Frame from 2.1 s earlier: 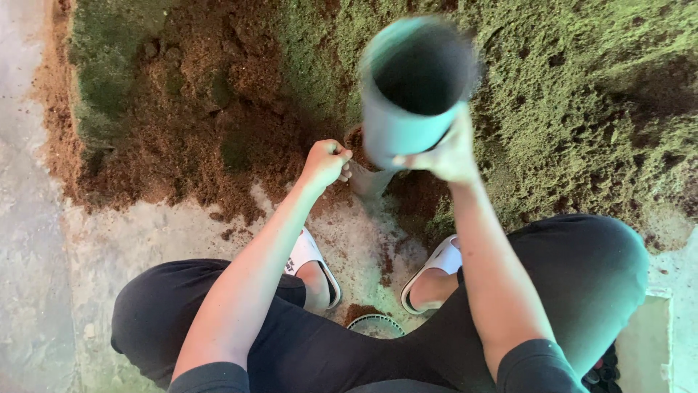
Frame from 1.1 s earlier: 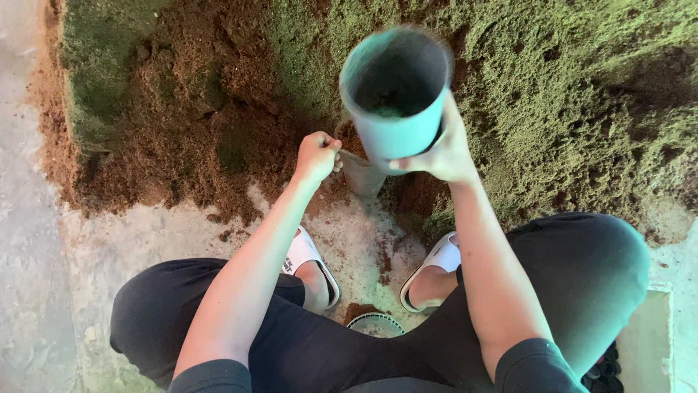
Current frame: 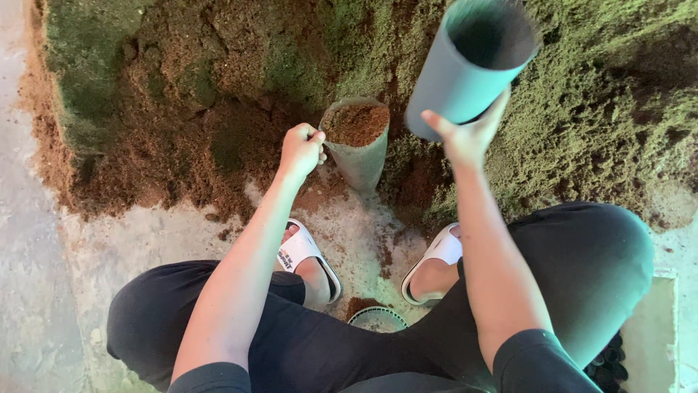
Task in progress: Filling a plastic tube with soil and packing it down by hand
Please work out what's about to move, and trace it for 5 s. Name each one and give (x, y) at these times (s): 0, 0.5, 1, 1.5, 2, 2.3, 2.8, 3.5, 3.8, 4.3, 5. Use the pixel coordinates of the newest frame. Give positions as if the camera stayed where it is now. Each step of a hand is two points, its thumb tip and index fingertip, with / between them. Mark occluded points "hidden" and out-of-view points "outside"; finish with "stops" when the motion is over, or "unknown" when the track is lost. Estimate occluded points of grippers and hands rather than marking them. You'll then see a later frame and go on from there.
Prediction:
gray-blue pipe scoop: (467, 72) (428, 130) (422, 132) stops
clear plastic bag of soil: (358, 144) (359, 144) (360, 146) (363, 148) (358, 146) (354, 146) (347, 187) (358, 173) (346, 191) (347, 179) (347, 184)
left hand: (322, 133)/(324, 140) (325, 136)/(328, 143) (330, 138)/(330, 142) (336, 141)/(337, 150) (318, 139)/(325, 145) (319, 142)/(321, 155) (326, 196)/(328, 205) (322, 180)/(328, 200) (322, 192)/(313, 201) (311, 182)/(311, 204) (317, 193)/(313, 207)
right hand: (412, 104)/(502, 67) (402, 158)/(457, 131) (400, 157)/(461, 129) (396, 124)/(403, 133) (398, 134)/(399, 145) (393, 125)/(395, 139) (369, 174)/(379, 190) (395, 153)/(397, 172) (362, 182)/(383, 194) (386, 162)/(392, 186) (377, 171)/(386, 193)

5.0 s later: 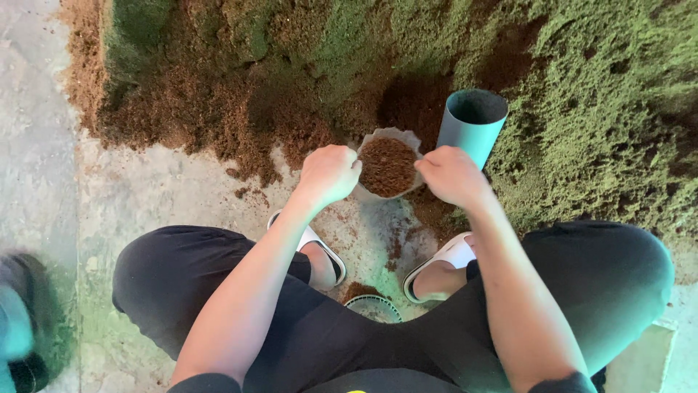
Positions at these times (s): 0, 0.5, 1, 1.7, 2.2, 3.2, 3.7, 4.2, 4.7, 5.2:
left hand: (357, 167)/(348, 180) (358, 173)/(350, 181) (360, 159)/(348, 171) (360, 150)/(355, 173) (361, 158)/(345, 172) (353, 168)/(344, 175) (357, 154)/(341, 170) (358, 163)/(350, 173) (363, 160)/(340, 174) (364, 154)/(354, 168)
right hand: (422, 158)/(424, 182) (411, 165)/(417, 180) (422, 165)/(430, 190) (444, 152)/(443, 181) (397, 155)/(417, 177) (404, 160)/(408, 174) (406, 162)/(427, 178) (417, 152)/(417, 172) (400, 152)/(423, 174) (429, 150)/(428, 173)

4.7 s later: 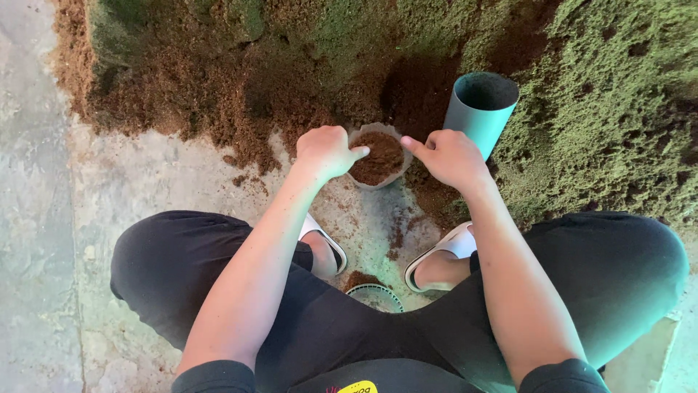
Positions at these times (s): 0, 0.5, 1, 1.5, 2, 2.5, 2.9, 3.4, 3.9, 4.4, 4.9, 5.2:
clear plastic bag of soil: (377, 157) (397, 145) (382, 160) (377, 163) (376, 164) (373, 164) (374, 163) (371, 160) (368, 138) (367, 150) (365, 161) (369, 150)
left hand: (364, 147)/(340, 162) (365, 142)/(355, 156) (324, 174)/(342, 142) (372, 161)/(367, 159) (376, 165)/(374, 161) (380, 173)/(376, 158) (375, 158)/(378, 160) (370, 147)/(373, 140) (361, 103)/(368, 88) (356, 119)/(368, 108) (357, 141)/(359, 130) (361, 111)/(374, 105)
right hand: (404, 139)/(427, 162) (434, 137)/(433, 162) (423, 185)/(420, 147) (363, 189)/(386, 128) (372, 175)/(378, 136) (363, 171)/(371, 134) (364, 169)/(376, 126) (370, 148)/(365, 134) (373, 107)/(367, 86) (366, 123)/(364, 110) (366, 143)/(367, 127) (365, 123)/(364, 108)

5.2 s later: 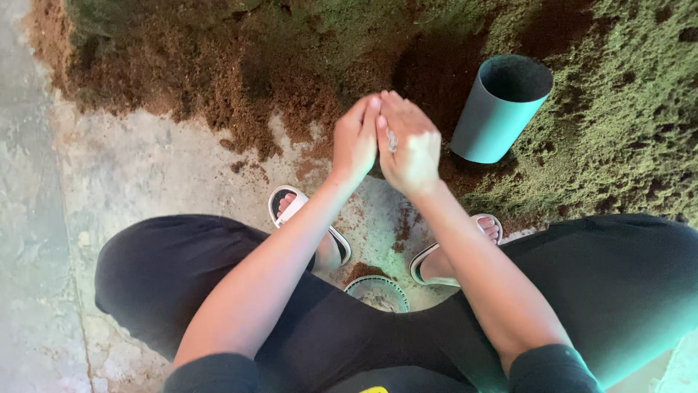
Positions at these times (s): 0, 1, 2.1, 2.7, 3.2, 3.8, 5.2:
left hand: (374, 103)/(388, 95) (385, 115)/(384, 130) (368, 125)/(367, 122) (383, 145)/(372, 149) (390, 178)/(383, 134) (388, 167)/(398, 150) (371, 132)/(372, 115)
right hand: (378, 118)/(377, 99) (410, 116)/(393, 119) (415, 123)/(404, 119) (367, 185)/(399, 118) (367, 166)/(381, 129) (379, 154)/(382, 127) (376, 132)/(380, 118)

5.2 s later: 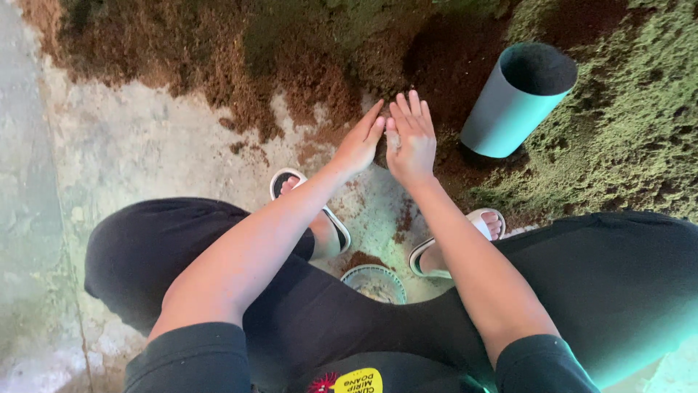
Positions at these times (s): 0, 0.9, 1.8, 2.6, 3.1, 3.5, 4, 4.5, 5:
clear plastic bag of soil: (384, 144) (381, 126) (382, 125) (393, 145) stops
left hand: (382, 118)/(384, 100) (379, 82)/(395, 76) (383, 80)/(400, 86) (384, 103)/(385, 116) (381, 109)/(383, 119) (385, 106)/(385, 116) (415, 111)/(387, 91) (365, 138)/(369, 113) (388, 151)/(384, 117)
right hand: (388, 119)/(392, 103) (386, 89)/(382, 80) (397, 97)/(395, 86) (411, 106)/(399, 113) (405, 113)/(396, 119) (408, 109)/(397, 113) (414, 134)/(430, 128) (451, 122)/(459, 146) (417, 143)/(429, 152)

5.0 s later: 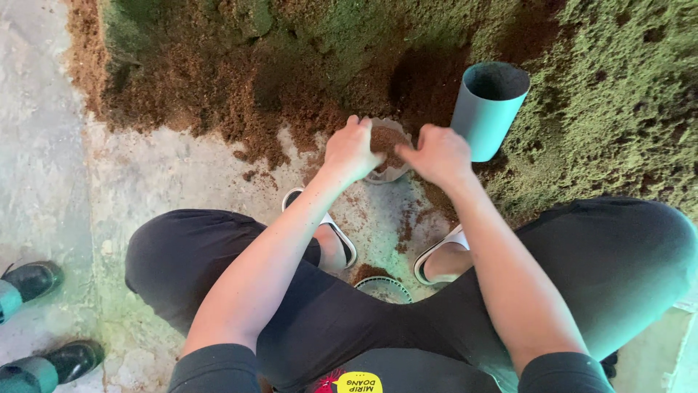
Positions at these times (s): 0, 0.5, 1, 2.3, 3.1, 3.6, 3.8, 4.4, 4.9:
gray-blue pipe scoop: (489, 111) (489, 111) (489, 111) (489, 111) (530, 110) (414, 206) (417, 202) (423, 224) (427, 212)
clear plastic bag of soil: (385, 152) (387, 150) (371, 149) (362, 146) (363, 146) (367, 149) (368, 151) (366, 153) (371, 150)
left hand: (377, 158)/(371, 131) (352, 154)/(370, 128) (340, 151)/(353, 127) (343, 155)/(345, 132) (360, 142)/(346, 118) (372, 146)/(359, 120) (369, 144)/(356, 122) (368, 134)/(358, 115) (359, 131)/(355, 129)
right hand: (402, 150)/(413, 157) (417, 134)/(419, 148) (395, 130)/(409, 145) (442, 112)/(454, 120) (533, 96)/(579, 134) (439, 222)/(410, 228) (419, 199)/(410, 213) (399, 226)/(449, 237) (402, 214)/(451, 222)

